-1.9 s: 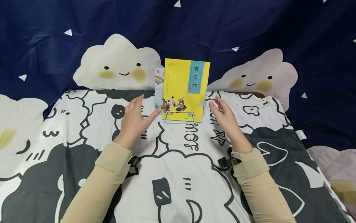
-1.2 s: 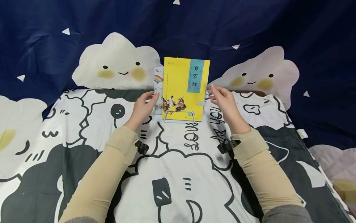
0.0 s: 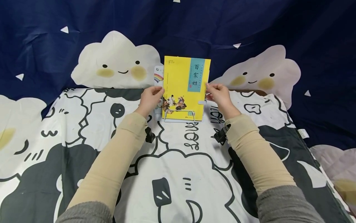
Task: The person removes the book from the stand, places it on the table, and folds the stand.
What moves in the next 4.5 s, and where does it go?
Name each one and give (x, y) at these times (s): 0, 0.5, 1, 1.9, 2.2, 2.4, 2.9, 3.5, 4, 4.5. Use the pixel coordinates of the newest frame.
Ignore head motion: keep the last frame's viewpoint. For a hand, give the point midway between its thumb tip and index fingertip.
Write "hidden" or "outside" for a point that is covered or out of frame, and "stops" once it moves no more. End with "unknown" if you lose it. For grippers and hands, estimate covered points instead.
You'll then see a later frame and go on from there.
yellow book: (185, 88) (185, 88) (185, 86) (187, 78) (187, 73) (187, 71) (188, 63) (184, 63) (179, 74) (178, 81)
left hand: (168, 88) (170, 92) (169, 91) (170, 81) (169, 78) (169, 76) (167, 69) (162, 67) (159, 71) (157, 74)
right hand: (211, 86) (208, 90) (208, 89) (209, 83) (209, 80) (210, 78) (211, 72) (209, 71) (206, 75) (205, 78)

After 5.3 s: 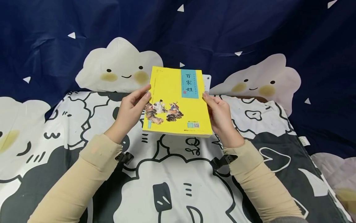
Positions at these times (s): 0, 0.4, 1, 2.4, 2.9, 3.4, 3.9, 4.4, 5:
yellow book: (177, 100) (175, 109) (163, 119) (137, 129) (129, 128) (126, 127) (125, 128) stops
left hand: (154, 90) (151, 99) (140, 108) (115, 118) (110, 122) (109, 123) (111, 127) (110, 129) (108, 128)
right hand: (206, 95) (203, 104) (190, 114) (164, 127) (157, 128) (151, 129) stops

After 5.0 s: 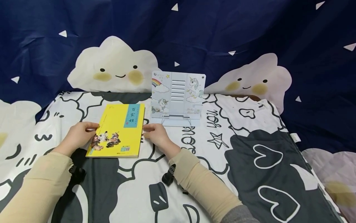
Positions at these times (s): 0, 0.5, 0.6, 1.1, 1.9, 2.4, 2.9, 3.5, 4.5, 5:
pale blue unicorn book stand: (178, 97) (178, 97) (178, 97) (178, 97) (178, 97) (178, 97) (178, 96) (178, 98) (186, 104) (190, 107)
left hand: (103, 128) (113, 118) (116, 117) (128, 104) (141, 93) (147, 94) (152, 96) (154, 99) (163, 104) (168, 104)
right hand: (147, 130) (153, 122) (155, 121) (176, 107) (211, 97) (216, 97) (211, 97) (210, 99) (218, 105) (223, 110)

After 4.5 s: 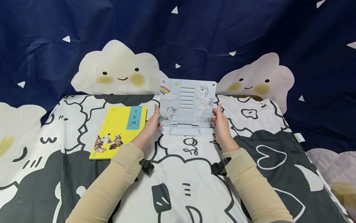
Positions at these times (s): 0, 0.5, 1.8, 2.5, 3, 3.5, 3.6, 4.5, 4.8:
pale blue unicorn book stand: (187, 105) (192, 108) (196, 112) (198, 112) (202, 114) (204, 114) (204, 114) (206, 115) (209, 116)
left hand: (165, 105) (169, 106) (178, 119) (183, 119) (184, 114) stops
right hand: (220, 106) (224, 111) (229, 117) (228, 121) (223, 125) (222, 127) (222, 127) (217, 132) (215, 134)

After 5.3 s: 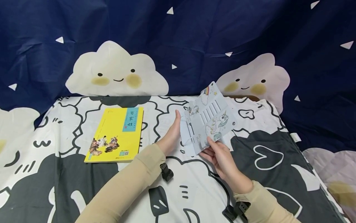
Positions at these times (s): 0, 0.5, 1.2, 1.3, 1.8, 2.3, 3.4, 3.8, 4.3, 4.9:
pale blue unicorn book stand: (209, 118) (210, 118) (206, 116) (205, 116) (195, 113) (191, 114) (205, 116) (209, 120) (211, 125) (205, 127)
left hand: (185, 114) (184, 112) (199, 113) (202, 113) (203, 113) (196, 114) (218, 134) (224, 145) (224, 150) (221, 150)
right hand: (210, 137) (212, 135) (222, 121) (223, 120) (210, 123) (202, 124) (223, 114) (236, 118) (241, 126) (237, 134)

